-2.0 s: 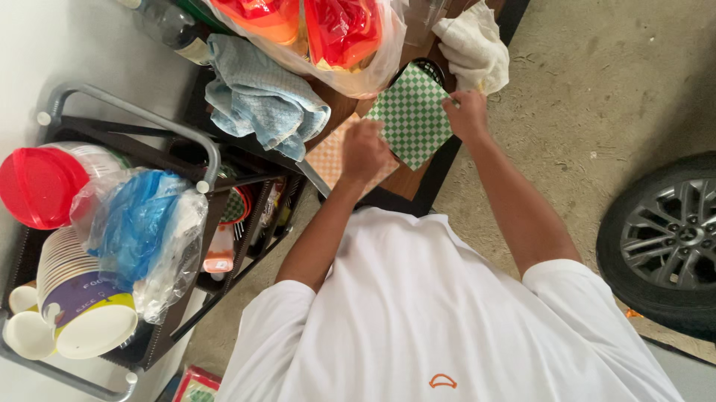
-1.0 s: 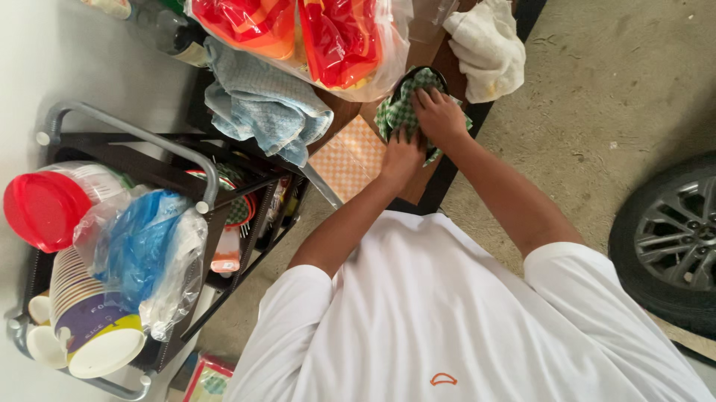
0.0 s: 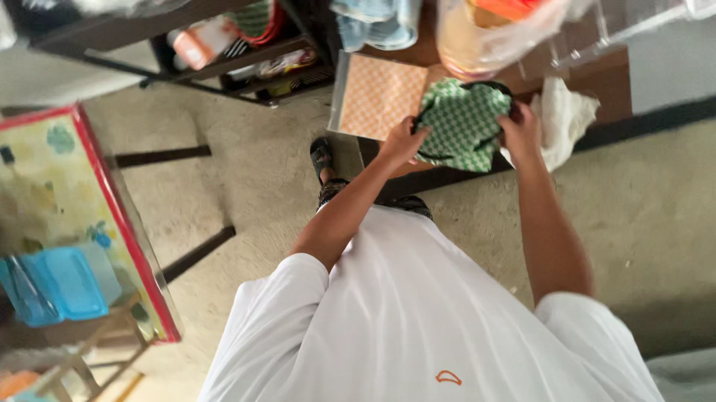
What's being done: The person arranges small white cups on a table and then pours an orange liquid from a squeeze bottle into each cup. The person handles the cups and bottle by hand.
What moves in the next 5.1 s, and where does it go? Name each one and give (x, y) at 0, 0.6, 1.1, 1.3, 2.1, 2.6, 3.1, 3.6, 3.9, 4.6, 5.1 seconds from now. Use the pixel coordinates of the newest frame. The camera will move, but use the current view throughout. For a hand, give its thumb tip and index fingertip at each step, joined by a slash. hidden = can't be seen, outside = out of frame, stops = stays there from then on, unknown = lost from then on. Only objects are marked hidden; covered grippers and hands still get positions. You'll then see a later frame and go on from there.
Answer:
green checkered paper liner: (461, 124) (299, 110) (242, 42) (255, 22) hidden hidden hidden hidden hidden (244, 10) (244, 10)
black food basket: (465, 121) (325, 106) (273, 51) (281, 31) hidden hidden hidden hidden hidden hidden hidden
pack of orange checkered papers: (379, 98) (379, 98) (379, 98) (379, 98) (379, 98) (379, 98) (379, 98) (382, 97) (380, 96) (338, 99) (91, 136)
small peach-colored container: (201, 42) (201, 42) (201, 42) (201, 42) (195, 47) (214, 52) (232, 57) (206, 55) (200, 42) stops
left hand: (429, 127)/(416, 119) (281, 136)/(281, 120) (246, 73)/(240, 59) (253, 42)/(241, 31) (208, 38)/(169, 26) (216, 51)/(196, 50) (246, 63)/(212, 33) (234, 69)/(184, 37) (225, 114)/(179, 89) (216, 215)/(215, 213) (174, 226)/(180, 217)
right hand: (497, 113)/(504, 97) (346, 71)/(349, 62) (335, 67)/(336, 64) (374, 142)/(372, 136) (398, 189)/(395, 181) (395, 193)/(394, 186) (373, 163)/(373, 156) (357, 132)/(351, 140) (363, 121)/(357, 138) (313, 101)/(305, 112) (118, 140)/(125, 146)

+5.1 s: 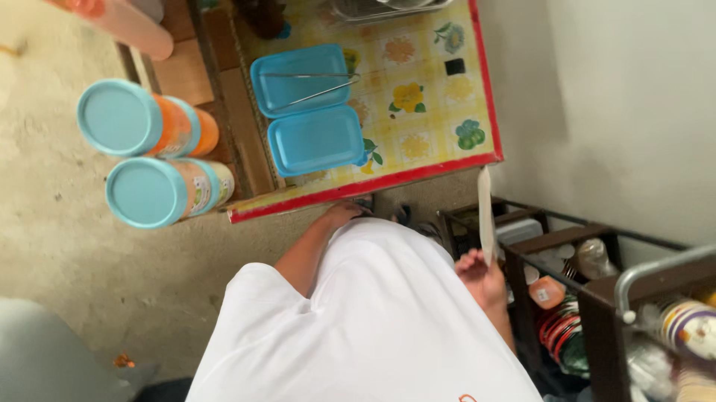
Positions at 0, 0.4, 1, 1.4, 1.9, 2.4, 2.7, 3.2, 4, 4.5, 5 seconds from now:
pack of orange checkered papers: (487, 214) (441, 108) (432, 112) stops
red-edged table with floral cover: (358, 84) (358, 84) (358, 84) (358, 84) (358, 84) (345, 65) (345, 50) (347, 47) (348, 42) (345, 40) (344, 33)
left hand: (365, 212)/(371, 210) (284, 245)/(286, 247) (74, 157)/(86, 158) (65, 23)/(89, 27) outside outside outside outside outside stops
right hand: (486, 252)/(479, 256) (433, 152)/(422, 168) (293, 233)/(292, 237) (208, 237)/(210, 244) (205, 111)/(195, 109) (219, 101)/(230, 94) (218, 92)/(228, 84) (221, 110)/(229, 105) (226, 117)/(233, 111) (222, 110)/(231, 107) (222, 107)/(229, 104)

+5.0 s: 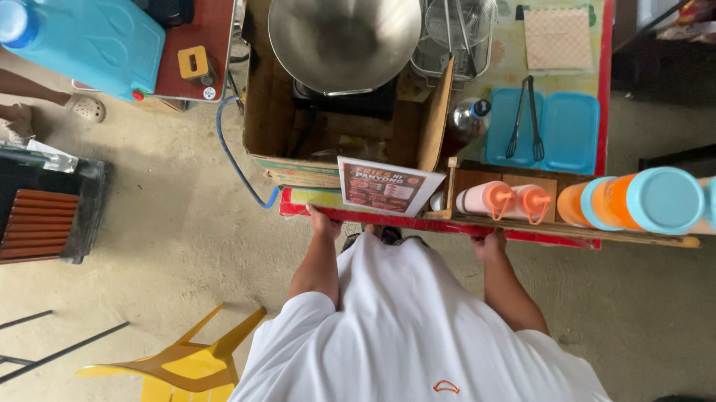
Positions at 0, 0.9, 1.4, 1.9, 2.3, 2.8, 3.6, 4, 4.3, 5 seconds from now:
left hand: (303, 200)/(321, 192) (302, 201)/(316, 198) (302, 201)/(317, 198) (302, 200)/(319, 196) (302, 199)/(317, 197) (303, 200)/(319, 192) (388, 256)/(372, 250) (604, 282)/(605, 280) outside outside
right hand: (504, 212)/(491, 211) (503, 217)/(491, 214) (502, 215)/(492, 213) (504, 214)/(491, 214) (502, 214)/(490, 212) (500, 217)/(489, 213) (529, 365)/(516, 365) (632, 383)/(618, 374) outside outside

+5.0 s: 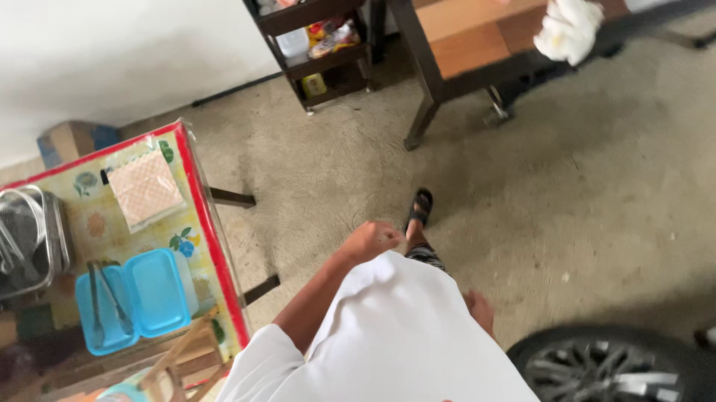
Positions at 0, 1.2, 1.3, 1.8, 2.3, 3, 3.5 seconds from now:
left hand: (401, 243)/(398, 240) outside outside outside outside outside outside
right hand: (473, 284)/(464, 288) outside outside outside outside outside outside

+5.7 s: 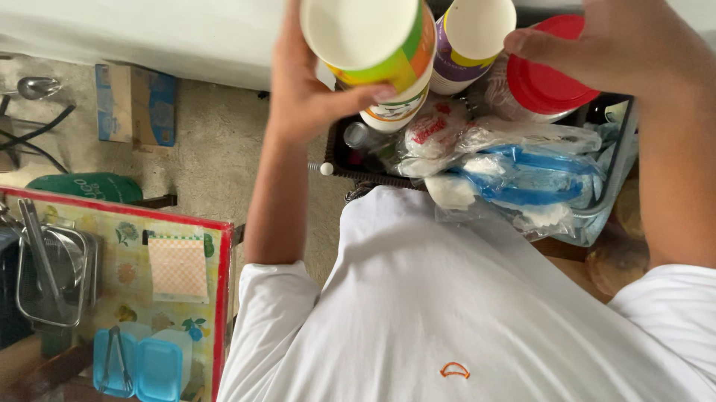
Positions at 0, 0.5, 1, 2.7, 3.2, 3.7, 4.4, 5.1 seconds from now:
short stack of purple paper cups: hidden hidden hidden (381, 114) (369, 126) (369, 126) (369, 126) hidden
green and orange paper cups: (371, 45) (474, 20) (463, 39) hidden (475, 50) (475, 50) (475, 50) hidden
yellow and orange paper cups: hidden hidden hidden (382, 75) (335, 93) (335, 93) (335, 93) hidden
left hand: (388, 91)/outside (476, 37)/outside (431, 98)/(434, 1) (407, 128)/(352, 46) (404, 69)/outside (478, 90)/(456, 44) outside outside

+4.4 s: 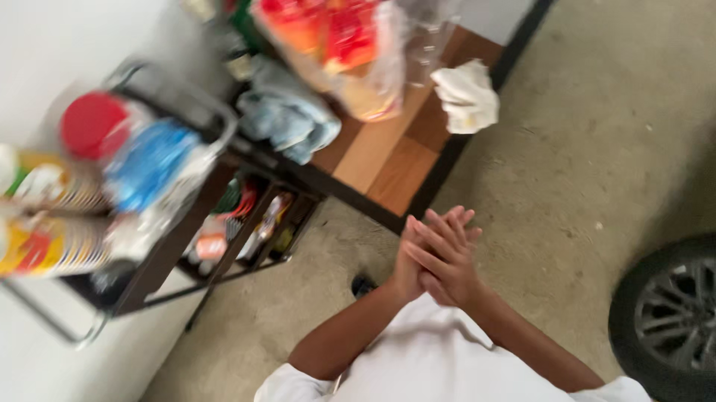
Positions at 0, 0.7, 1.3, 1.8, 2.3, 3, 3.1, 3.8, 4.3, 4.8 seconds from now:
small peach-colored container: (210, 242) (210, 242) (210, 242) (210, 242) (210, 242) (210, 242) (210, 242) (210, 242) (203, 181) hidden
left hand: (410, 218)/(459, 209) (630, 182)/(616, 167) outside outside outside outside outside (323, 210)/(298, 194) (183, 356)/(158, 351) (189, 374)/(173, 369)
right hand: (432, 280)/(416, 244) outside/(713, 207) (647, 96)/(632, 95) (609, 70)/(592, 69) (585, 101)/(569, 106) (513, 220)/(500, 224) (497, 218)/(485, 222) (263, 210)/(254, 213) (213, 177)/(192, 185) (192, 155)/(181, 150)

